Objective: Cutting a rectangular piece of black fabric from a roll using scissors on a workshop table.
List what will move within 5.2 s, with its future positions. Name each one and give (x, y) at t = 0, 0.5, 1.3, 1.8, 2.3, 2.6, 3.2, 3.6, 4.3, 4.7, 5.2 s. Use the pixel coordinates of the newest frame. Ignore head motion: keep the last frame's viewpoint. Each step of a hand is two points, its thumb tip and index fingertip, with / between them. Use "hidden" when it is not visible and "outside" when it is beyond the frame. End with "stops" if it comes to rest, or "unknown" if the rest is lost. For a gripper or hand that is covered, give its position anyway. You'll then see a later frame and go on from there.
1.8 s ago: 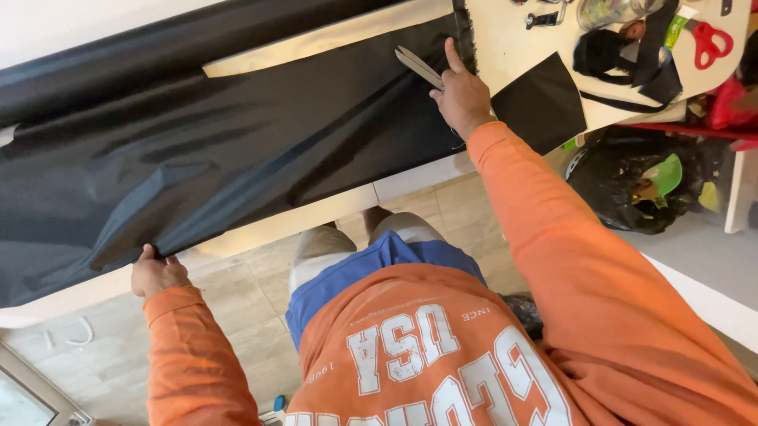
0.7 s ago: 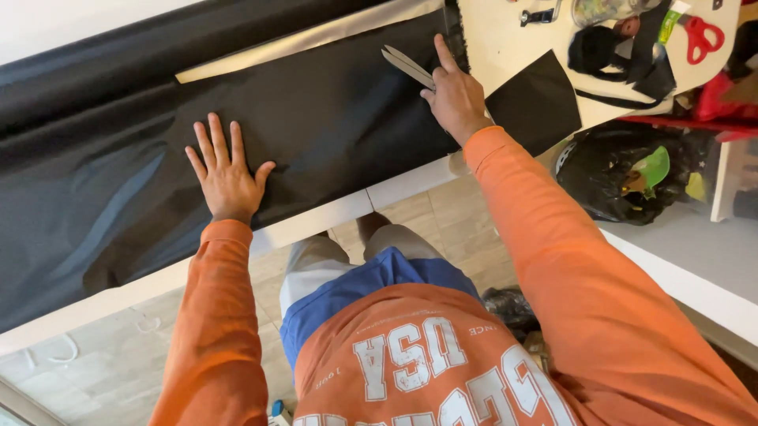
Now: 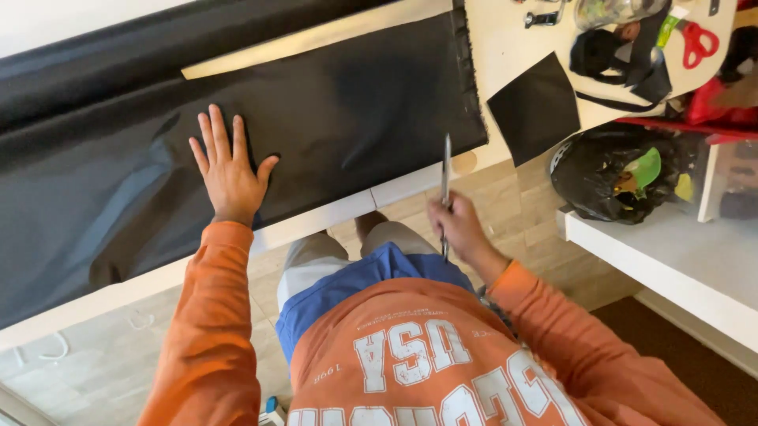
large metal scissors with black handles: (445, 193) (350, 219) (364, 228) (372, 245) (356, 267) (361, 264) (495, 40) (467, 17) (494, 0) (490, 0) (519, 18)
black fabric on a roll: (243, 142) (220, 166) (220, 166) (216, 164) (219, 164) (221, 165) (242, 159) (246, 156) (247, 143) stops
left hand: (280, 155)/(238, 117) (370, 215)/(393, 224) (361, 214)/(368, 209) (278, 209)/(277, 219) (290, 203)/(281, 207) (292, 203)/(280, 206) (291, 210)/(285, 210) (291, 211)/(283, 212) (287, 212)/(279, 226) stops
right hand: (428, 204)/(431, 212) (347, 250)/(356, 244) (365, 281)/(374, 242) (369, 291)/(378, 271) (347, 309)/(362, 295) (350, 301)/(364, 288) (470, 66)/(488, 50) (451, 39)/(468, 26) (465, 29)/(485, 14) (466, 25)/(482, 10) (479, 39)/(504, 28)

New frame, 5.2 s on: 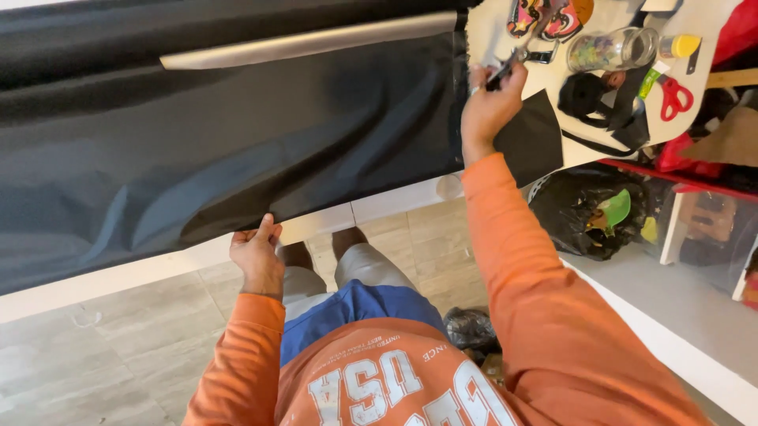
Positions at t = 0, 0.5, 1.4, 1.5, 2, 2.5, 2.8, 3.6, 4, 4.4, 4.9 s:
large metal scissors with black handles: (521, 52) (510, 173) (513, 153) (516, 154) (404, 231) (311, 286) (298, 263) (298, 257) (299, 256) (289, 234) (288, 232)
black fabric on a roll: (231, 142) (235, 146) (218, 157) (215, 158) (199, 156) (202, 162) (195, 171) (196, 173) (191, 177) stops
right hand: (480, 68)/(505, 60) (470, 178)/(493, 179) (473, 162)/(499, 159) (478, 161)/(502, 160) (382, 264)/(390, 252) (307, 318)/(315, 315) (288, 295)/(299, 293) (284, 288)/(299, 292) (293, 285)/(304, 294) (280, 268)/(288, 271) (282, 267)/(290, 274)

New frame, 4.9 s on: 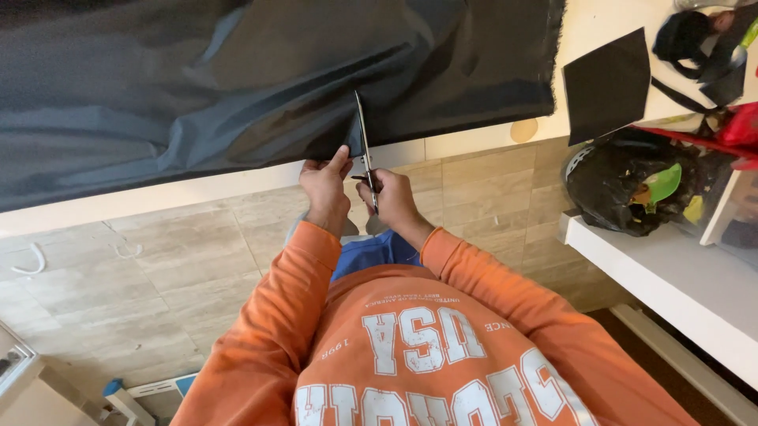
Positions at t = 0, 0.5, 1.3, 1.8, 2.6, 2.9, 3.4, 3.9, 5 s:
large metal scissors with black handles: (366, 153) (362, 126) (359, 105) (355, 81) (349, 49) (349, 45) (347, 41) (454, 175) (661, 53)
black fabric on a roll: (278, 85) (274, 82) (273, 81) (271, 76) (266, 74) (266, 73) (264, 72) (284, 65) (391, 62)
left hand: (343, 148)/(330, 151) (345, 142)/(331, 147) (346, 144)/(332, 148) (346, 147)/(333, 151) (347, 146)/(334, 151) (348, 145)/(336, 150) (347, 144)/(334, 149) (347, 149)/(333, 154) (552, 73)/(533, 29)
right hand: (357, 188)/(364, 196) (346, 163)/(358, 172) (351, 141)/(361, 151) (345, 117)/(352, 128) (339, 85)/(348, 100) (341, 83)/(348, 97) (337, 80)/(346, 95) (450, 206)/(461, 211) (668, 92)/(674, 87)

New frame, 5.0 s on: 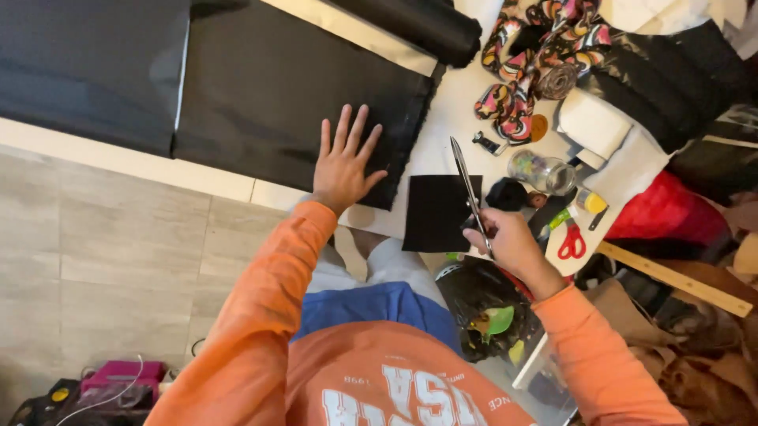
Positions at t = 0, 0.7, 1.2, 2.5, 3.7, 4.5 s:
large metal scissors with black handles: (471, 199) (509, 141) (519, 137) (337, 71) (243, 113) (205, 90)
black fabric on a roll: (225, 83) (237, 76) (241, 87) (202, 78) outside outside
left hand: (386, 173)/(380, 127) (412, 128)/(404, 129) (414, 131)/(414, 129) (322, 148)/(272, 128) (136, 71)/(131, 72) (166, 82)/(144, 54)
right hand: (467, 234)/(474, 232) (514, 169)/(520, 154) (530, 167)/(539, 157) (355, 100)/(354, 76) (234, 154)/(236, 145) (192, 128)/(196, 130)

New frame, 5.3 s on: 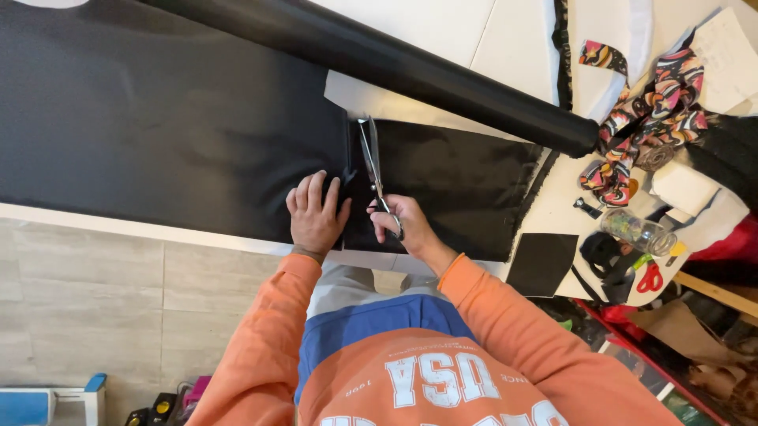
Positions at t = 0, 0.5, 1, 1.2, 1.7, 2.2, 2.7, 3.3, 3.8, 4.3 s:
large metal scissors with black handles: (377, 183) (375, 188) (374, 200) (372, 194) (372, 162) (374, 162) (431, 232) (513, 195) (519, 210) (523, 202)
black fabric on a roll: (272, 133) (274, 138) (278, 133) (279, 135) (278, 135) (281, 138) (308, 142) (352, 153) (349, 162) (348, 159)
left hand: (349, 196)/(337, 179) (346, 195)/(336, 179) (327, 197)/(325, 201) (326, 197)/(324, 201) (327, 197)/(324, 202) (327, 195)/(324, 201) (342, 202)/(337, 199) (455, 220)/(451, 174) (462, 223)/(458, 181) (459, 227)/(441, 185)
right hand: (371, 216)/(368, 215) (368, 220)/(366, 215) (370, 230)/(366, 225) (366, 222)/(360, 215) (361, 189)/(356, 188) (362, 191)/(357, 188) (433, 249)/(439, 233) (513, 189)/(515, 172) (523, 209)/(525, 192) (518, 203)/(526, 183)

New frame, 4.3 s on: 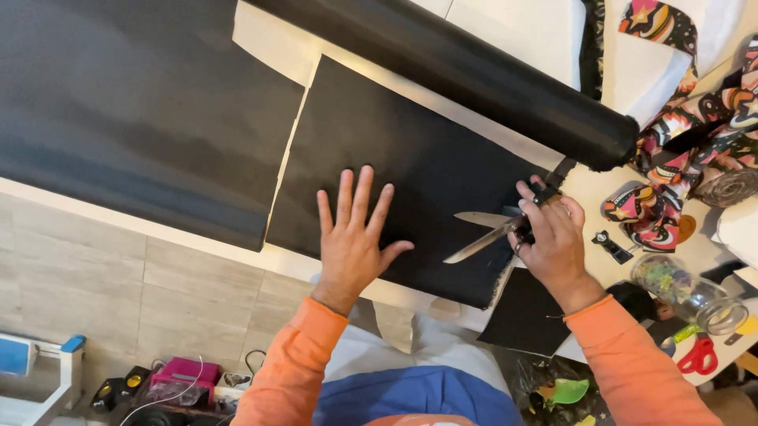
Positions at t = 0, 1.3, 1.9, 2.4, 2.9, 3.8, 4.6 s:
large metal scissors with black handles: (512, 225) (585, 194) (643, 219) (608, 196) (597, 189) (576, 183) (560, 178)
black fabric on a roll: (270, 133) (339, 151) (357, 172) (362, 175) (359, 175) (353, 175) (346, 174)
left hand: (415, 245)/(392, 184) (426, 241)/(399, 189) stops
right hand: (507, 225)/(518, 198) (590, 245)/(600, 208) (673, 260)/(666, 256) (625, 232)/(640, 227) (616, 225)/(630, 218) (599, 218)/(593, 189) (576, 209)/(612, 203)

